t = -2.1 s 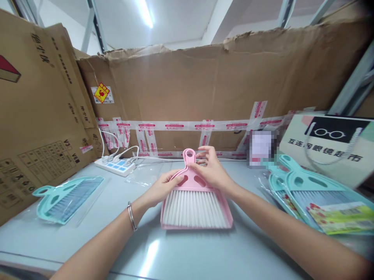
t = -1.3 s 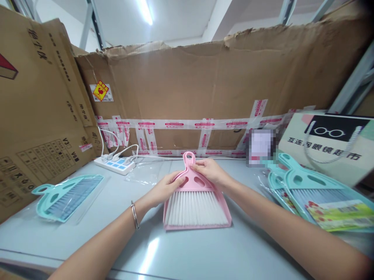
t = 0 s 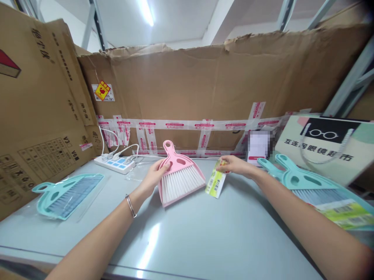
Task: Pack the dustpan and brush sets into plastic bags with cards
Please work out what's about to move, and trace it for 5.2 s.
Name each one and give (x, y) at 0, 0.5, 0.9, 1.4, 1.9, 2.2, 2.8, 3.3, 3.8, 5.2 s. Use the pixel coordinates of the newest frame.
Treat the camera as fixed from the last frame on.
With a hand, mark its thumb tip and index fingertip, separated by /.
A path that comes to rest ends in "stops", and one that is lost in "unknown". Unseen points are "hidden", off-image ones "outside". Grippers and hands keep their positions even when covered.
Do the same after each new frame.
pink dustpan: (179, 177) (186, 184) (187, 185) (189, 186) (188, 187) (192, 176) (221, 171) (215, 183) (202, 193) (209, 180)
pink brush with white bristles: (178, 173) (183, 179) (184, 180) (185, 181) (184, 178) (186, 167) (216, 165) (208, 175) (197, 184) (205, 171)
yellow-green product card: (216, 182) (202, 175) (215, 159) (218, 185) (189, 191) (199, 173) (229, 171) (222, 176) (211, 184) (212, 182)
clear plastic bag: (142, 172) (142, 172) (142, 172) (142, 172) (142, 172) (142, 172) (152, 175) (159, 175) (178, 163) (194, 159)
left hand: (173, 163)/(174, 162) (180, 171)/(181, 168) (180, 171)/(183, 167) (181, 170)/(184, 170) (187, 185)/(186, 169) (188, 177)/(182, 162) (169, 181)/(162, 182) (164, 184)/(165, 185) (183, 177)/(186, 181) (190, 172)/(190, 171)
right hand: (215, 171)/(218, 167) (203, 179)/(201, 179) (214, 156)/(215, 151) (205, 183)/(201, 173) (190, 191)/(191, 174) (213, 174)/(217, 168) (223, 174)/(226, 164) (219, 176)/(216, 170) (209, 185)/(205, 180) (211, 182)/(214, 173)

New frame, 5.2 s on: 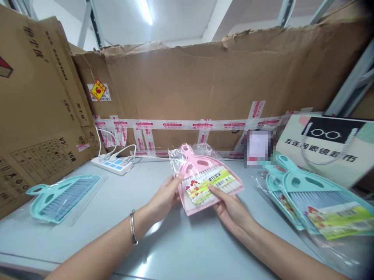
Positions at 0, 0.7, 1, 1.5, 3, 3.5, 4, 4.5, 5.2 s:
pink dustpan: (206, 182) (194, 177) (194, 174) (200, 169) (189, 183) (188, 174) (204, 175) (217, 154) (178, 207)
pink brush with white bristles: (202, 173) (191, 171) (192, 171) (197, 164) (187, 176) (184, 168) (200, 170) (215, 149) (181, 195)
yellow-green product card: (209, 184) (191, 168) (191, 168) (195, 165) (185, 183) (191, 183) (210, 198) (212, 212) (212, 212)
clear plastic bag: (190, 161) (185, 165) (194, 175) (198, 180) (188, 192) (189, 180) (126, 157) (108, 176) (108, 176)
left hand: (185, 175)/(187, 173) (182, 177)/(183, 177) (185, 186)/(185, 178) (180, 185)/(182, 162) (182, 179)/(181, 175) (173, 167)/(177, 167) (110, 157)/(114, 155) (156, 158)/(154, 144) (164, 177)/(162, 160)
right hand: (208, 184)/(211, 174) (213, 187)/(210, 181) (211, 186)/(211, 181) (216, 179)/(217, 182) (209, 182)/(211, 169) (202, 180)/(202, 175) (214, 179)/(217, 171) (229, 163)/(231, 156) (174, 184)/(176, 179)

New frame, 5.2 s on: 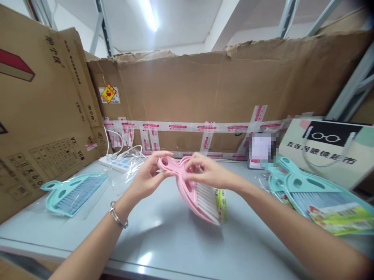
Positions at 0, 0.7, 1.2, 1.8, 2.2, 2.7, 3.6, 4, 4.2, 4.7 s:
pink dustpan: (196, 191) (159, 177) (162, 177) stops
pink brush with white bristles: (194, 185) (188, 178) (189, 194) stops
yellow-green product card: (221, 205) (221, 205) (237, 183) (239, 189) stops
teal dustpan: (323, 198) (323, 198) (323, 198) (317, 201) (254, 159) (193, 164) (210, 164) (203, 170) (191, 163) (160, 157)
teal brush with blue bristles: (315, 192) (315, 192) (315, 192) (307, 192) (250, 154) (187, 159) (207, 162) (200, 167) (219, 171) (229, 174)
yellow-green product card: (342, 219) (342, 219) (342, 219) (334, 219) (262, 174) (203, 170) (229, 167) (224, 173) (231, 172) (250, 168)
clear plastic bag: (330, 209) (330, 209) (330, 209) (325, 212) (258, 167) (194, 168) (130, 148) (130, 156) stops
left hand: (174, 172)/(172, 157) (161, 202)/(155, 194) (200, 211)/(198, 206) (197, 197)/(202, 197) (200, 164)/(199, 158) (177, 155)/(171, 160) (131, 148)/(110, 137) (186, 165)/(184, 155) (182, 162)/(177, 155) (160, 154)/(151, 146)
right hand: (182, 179)/(184, 176) (200, 182)/(189, 178) (229, 192)/(225, 184) (312, 180)/(321, 185) (258, 142)/(261, 143) (208, 172)/(208, 174) (222, 169)/(223, 167) (219, 172)/(216, 168) (221, 162)/(229, 149) (214, 180)/(206, 180)

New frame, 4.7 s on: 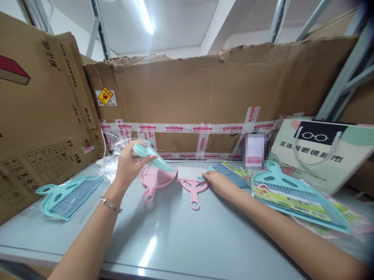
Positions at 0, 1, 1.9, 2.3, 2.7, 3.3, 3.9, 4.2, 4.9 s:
teal dustpan: (156, 159) (165, 174) (166, 179) stops
teal brush with blue bristles: (225, 174) (198, 187) stops
teal dustpan: (293, 198) (290, 196) (199, 163) (205, 169) (235, 175) (206, 175) (164, 170) (166, 170) (158, 166)
teal brush with blue bristles: (286, 188) (283, 187) (194, 160) (200, 165) (231, 173) (203, 172) (199, 171) (197, 175) (199, 175)
yellow-green product card: (290, 201) (290, 201) (205, 169) (217, 176) (254, 172) (241, 178) (249, 176) stops
clear plastic bag: (300, 205) (297, 206) (202, 167) (206, 171) (136, 157) (130, 166) stops
pink dustpan: (354, 219) (354, 219) (354, 219) (354, 219) (354, 219) (354, 219) (354, 219) (354, 219) (256, 184)
pink brush with white bristles: hidden hidden (303, 195) (303, 195) (303, 195) (303, 195) (303, 195) (303, 195) (237, 174)
yellow-green product card: (345, 212) (345, 212) (345, 212) (345, 212) (345, 212) (345, 212) (345, 212) (345, 212) (255, 177)
clear plastic bag: hidden hidden (324, 210) (324, 210) (324, 210) (324, 210) (324, 210) (324, 210) (248, 182)
left hand: (156, 156)/(147, 148) (153, 179)/(161, 175) (185, 153)/(183, 150) (181, 154)/(183, 160) (125, 144)/(105, 140) (194, 177)/(191, 167) (159, 169)/(157, 166) (151, 181)/(162, 169) (171, 165)/(172, 160)
right hand: (211, 180)/(203, 181) (293, 178)/(301, 178) (219, 154)/(224, 152) (211, 174)/(209, 175) (241, 175)/(240, 171) (237, 163)/(247, 155) (206, 171)/(195, 170) (213, 175)/(199, 168) unknown

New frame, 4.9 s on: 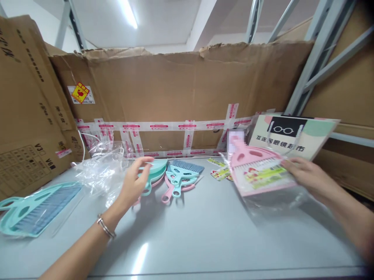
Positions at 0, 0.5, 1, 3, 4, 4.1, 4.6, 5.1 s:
pink dustpan: (223, 174) (181, 162) (192, 161) (183, 165) (159, 201) (160, 203) (165, 198) (171, 189)
pink brush with white bristles: (216, 169) (175, 158) (187, 157) (180, 161) (214, 168) (214, 168) (213, 166) (227, 168)
yellow-green product card: (230, 174) (191, 160) (203, 168) (219, 190) stops
clear plastic bag: (225, 176) (191, 166) (192, 167) (106, 176) stops
left hand: (154, 165)/(157, 160) (169, 159)/(166, 163) (178, 166)/(168, 171) (174, 164)/(172, 156) (166, 164)/(173, 167) (168, 164)/(173, 168) (169, 163)/(172, 169) (172, 163)/(174, 172)

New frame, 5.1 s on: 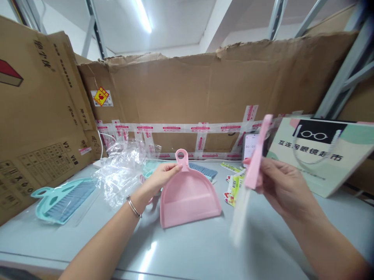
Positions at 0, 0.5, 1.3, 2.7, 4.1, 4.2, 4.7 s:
pink dustpan: (189, 195) (188, 197) (192, 192) (186, 172) (187, 171) (189, 172) (194, 171)
pink brush with white bristles: (251, 179) (193, 189) (192, 187) (183, 167) (185, 165) (188, 166) (192, 164)
yellow-green product card: (233, 190) (233, 190) (233, 190) (235, 192) (225, 185) (207, 184) (200, 184)
left hand: (185, 166)/(186, 175) (187, 168)/(192, 172) (188, 172)/(190, 178) (176, 161)/(177, 163) (176, 156)/(180, 155) (177, 156)/(181, 155) (191, 175)/(182, 154)
right hand: (255, 159)/(254, 176) (195, 175)/(193, 179) (203, 164)/(204, 169) (238, 179)/(246, 181) (218, 173)/(220, 174) (207, 173)/(212, 175) (210, 170)/(216, 173)

